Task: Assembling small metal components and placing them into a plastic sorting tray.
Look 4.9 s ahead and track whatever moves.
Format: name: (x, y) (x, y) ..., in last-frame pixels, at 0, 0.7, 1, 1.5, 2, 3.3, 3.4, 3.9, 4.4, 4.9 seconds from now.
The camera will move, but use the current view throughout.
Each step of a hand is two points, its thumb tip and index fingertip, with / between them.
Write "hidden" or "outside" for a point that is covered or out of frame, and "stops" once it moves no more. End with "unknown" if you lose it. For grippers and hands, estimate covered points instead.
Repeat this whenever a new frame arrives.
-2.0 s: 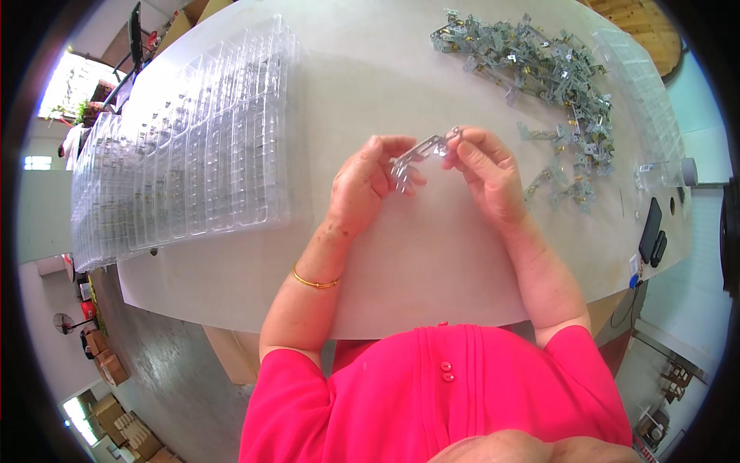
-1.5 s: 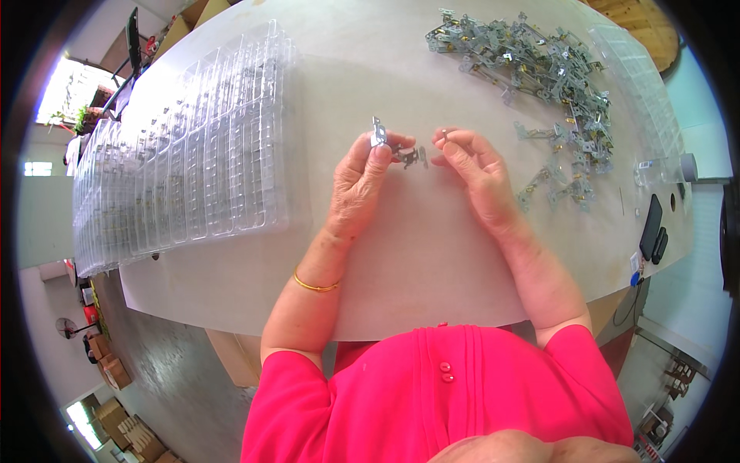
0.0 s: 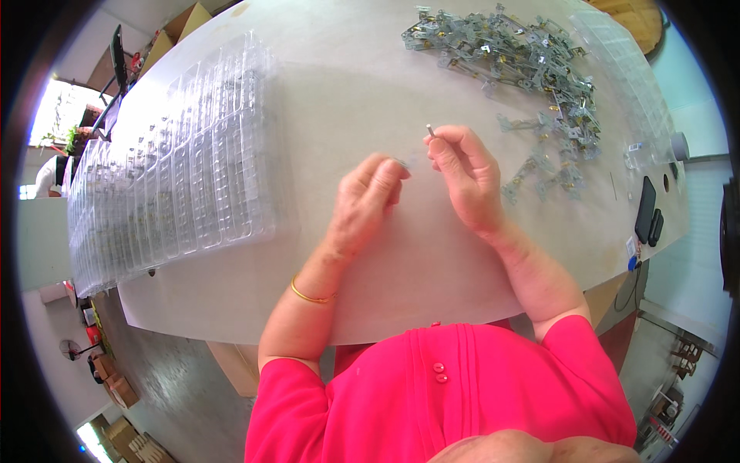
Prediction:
gray metal bracket: (401, 167) (384, 160) (402, 168) (398, 192) (394, 176) (402, 143) (397, 142) (414, 161) (423, 163) (383, 131)
thin metal pin: (430, 131) (405, 151) (397, 150) (402, 168) (408, 147) (401, 151) (393, 163) (428, 121) (434, 120) (443, 116)
left hand: (400, 167)/(402, 181) (377, 156)/(390, 175) (397, 171)/(392, 181) (414, 190)/(398, 194) (404, 180)/(401, 178) (397, 174)/(390, 143) (395, 174)/(385, 142) (405, 189)/(409, 168) (418, 182)/(408, 169) (372, 154)/(363, 147)
right hand: (430, 148)/(430, 145) (413, 158)/(415, 160) (420, 158)/(408, 152) (410, 170)/(400, 163) (417, 152)/(409, 150) (421, 158)/(419, 153) (412, 166)/(412, 164) (434, 129)/(424, 124) (443, 130)/(433, 126) (448, 127)/(439, 123)

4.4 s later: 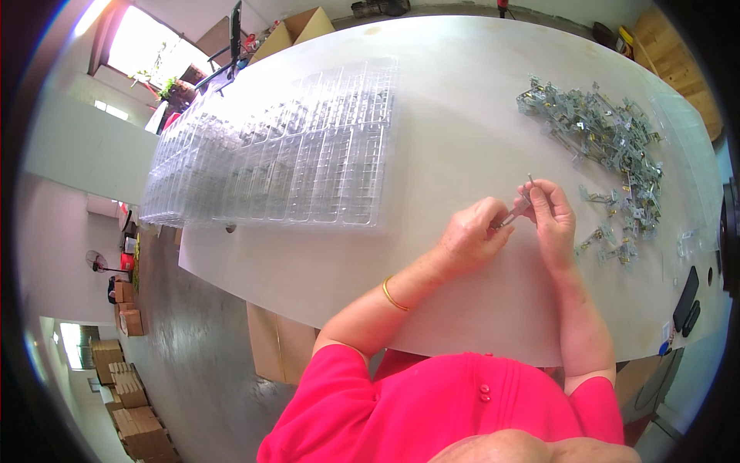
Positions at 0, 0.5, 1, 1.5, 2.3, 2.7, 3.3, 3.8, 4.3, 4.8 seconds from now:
gray metal bracket: (515, 213) (493, 177) (279, 177) (283, 166) hidden hidden hidden hidden hidden hidden
thin metal pin: (531, 179) (538, 177) (524, 187) (518, 189) hidden hidden hidden (450, 265) (464, 279) (526, 190)
gray metal bracket: (590, 241) (590, 241) (590, 241) (590, 241) (590, 241) (591, 236) (571, 206) (516, 199) (520, 195) (522, 187)
left hand: (506, 228)/(501, 215) (481, 193)/(475, 185) (279, 174)/(277, 171) (280, 177)/(278, 181) (520, 200)/(522, 189) (580, 247)/(576, 231) (558, 211)/(552, 204) (511, 196)/(494, 192) (515, 210)/(499, 203) (509, 196)/(499, 191)
right hand: (535, 189)/(528, 184) (540, 188)/(534, 183) (528, 195)/(521, 191) (522, 197)/(517, 192) (464, 236)/(462, 230) (454, 255)/(454, 240) (461, 239)/(458, 235) (464, 264)/(461, 267) (475, 278)/(468, 281) (534, 194)/(524, 199)

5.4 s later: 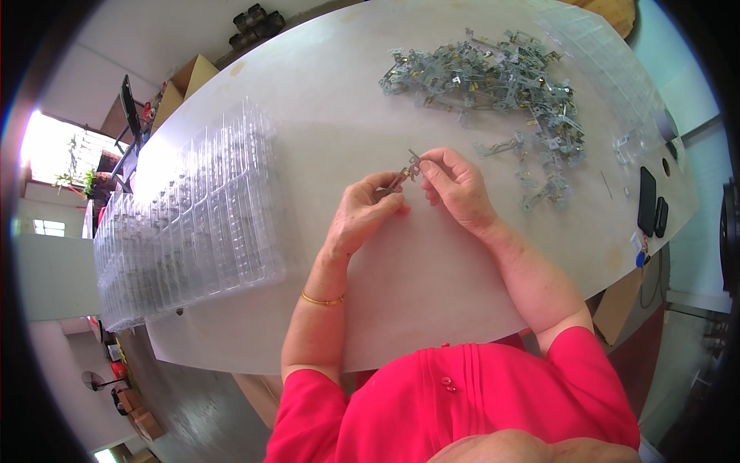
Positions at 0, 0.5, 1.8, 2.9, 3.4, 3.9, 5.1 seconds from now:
thin metal pin: (415, 155) (409, 162) (420, 157) (408, 163) (417, 163) (409, 173) (400, 172)
gray metal bracket: (400, 178) (389, 168) (419, 185) (395, 172) (403, 185) (397, 179) (387, 171)
left hand: (398, 192)/(399, 177) (394, 178)/(389, 168) (404, 191)/(413, 176) (389, 183)/(390, 163) (398, 194)/(407, 176) (398, 188)/(398, 177) (377, 172)/(391, 174)
right hand: (424, 163)/(418, 165) (421, 169)/(416, 169) (420, 169)/(421, 164) (418, 168)/(416, 166) (424, 165)/(415, 169) (420, 172)/(419, 172) (410, 178)/(406, 181)

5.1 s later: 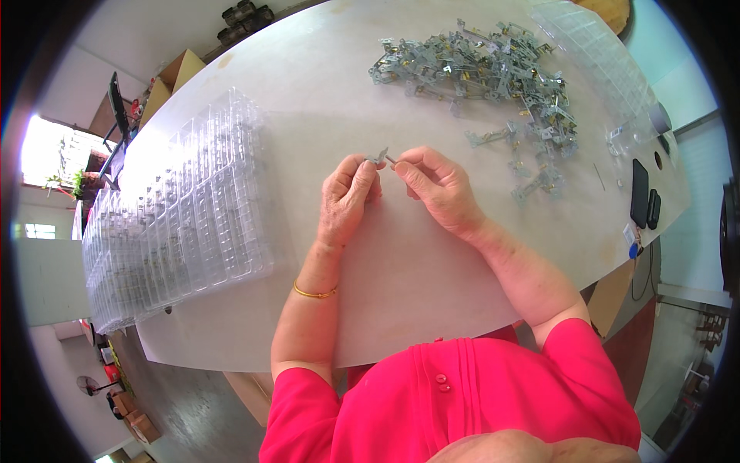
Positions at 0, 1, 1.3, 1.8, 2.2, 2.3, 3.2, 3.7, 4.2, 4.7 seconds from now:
thin metal pin: (391, 161) (392, 167) (409, 144) (394, 157) (395, 158) (393, 160) (395, 157) (409, 141) (394, 160) (388, 172)
gray metal bracket: (377, 161) (381, 176) (380, 165) (378, 160) (379, 164) (381, 169) (383, 182) (399, 170) (386, 146) (392, 154)
left hand: (366, 162)/(380, 164) (390, 174)/(385, 177) (374, 163)/(386, 171) (367, 161)/(383, 169) (372, 164)/(384, 172) (379, 168)/(385, 175) (393, 180)/(386, 181) (384, 183)/(393, 176) (388, 171)/(383, 154) (391, 179)/(381, 155)
right hand: (400, 167)/(397, 170) (401, 170)/(400, 165) (411, 155)/(410, 155) (402, 164)/(402, 167) (402, 164)/(405, 168) (401, 166)/(403, 168) (405, 162)/(400, 162) (418, 147)/(411, 147) (406, 165)/(406, 162) (402, 174)/(404, 173)

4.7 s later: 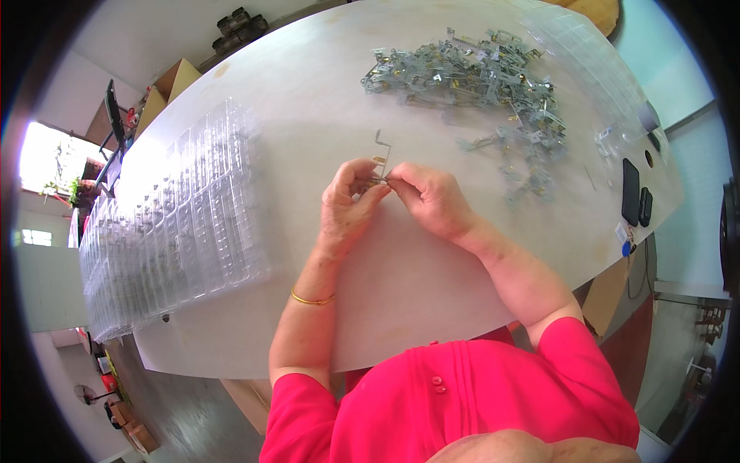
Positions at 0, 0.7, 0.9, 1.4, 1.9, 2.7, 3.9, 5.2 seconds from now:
thin metal pin: (380, 179) (393, 161) (392, 161) (397, 158) (405, 151) (401, 155) (349, 226) (379, 200)
gray metal bracket: (384, 162) (370, 173) (363, 174) (368, 174) (351, 153) (172, 175) hidden hidden
gray metal bracket: (525, 188) (525, 188) (525, 188) (525, 188) (525, 188) (525, 188) (536, 188) (385, 168)
left hand: (383, 186)/(374, 163) (363, 184)/(360, 184) (362, 183)/(356, 183) (371, 180)/(359, 180) (352, 162)/(342, 167) (173, 172)/(169, 183) (508, 209)/(511, 191) (350, 171)/(338, 172)
right hand: (394, 181)/(396, 180) (401, 167)/(402, 171) (401, 167)/(402, 171) (405, 165)/(405, 167) (412, 157)/(410, 163) (407, 162)/(407, 167) (363, 249)/(364, 231) (392, 198)/(387, 204)

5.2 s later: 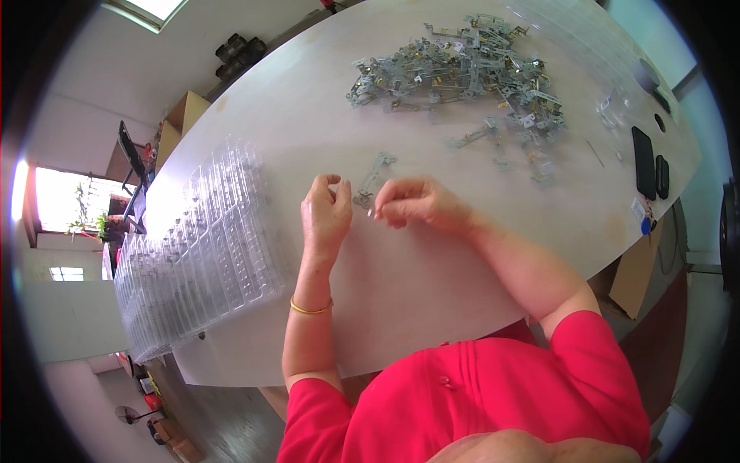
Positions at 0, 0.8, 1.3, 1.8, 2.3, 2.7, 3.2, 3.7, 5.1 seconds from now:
thin metal pin: (371, 212) (371, 140) (375, 149) (368, 153) (379, 139) (373, 147) (371, 149) (372, 151) (380, 135)
gray metal bracket: (372, 181) (350, 159) (357, 157) (359, 164) (370, 174) (348, 159) (350, 162) (363, 167) (337, 162)
left hand: (348, 185)/(339, 187) (350, 156)/(365, 161) (355, 155)/(367, 160) (364, 160)/(367, 164) (382, 165)/(381, 163) (346, 157)/(360, 160) (352, 158)/(362, 160) (370, 164)/(369, 162) (336, 157)/(353, 147)
right hand: (383, 209)/(380, 215) (378, 145)/(379, 149) (383, 153)/(384, 155) (380, 154)/(380, 149) (380, 148)/(381, 144) (379, 151)/(381, 149) (380, 156)/(381, 151) (388, 148)/(376, 153) (386, 136)/(380, 140)

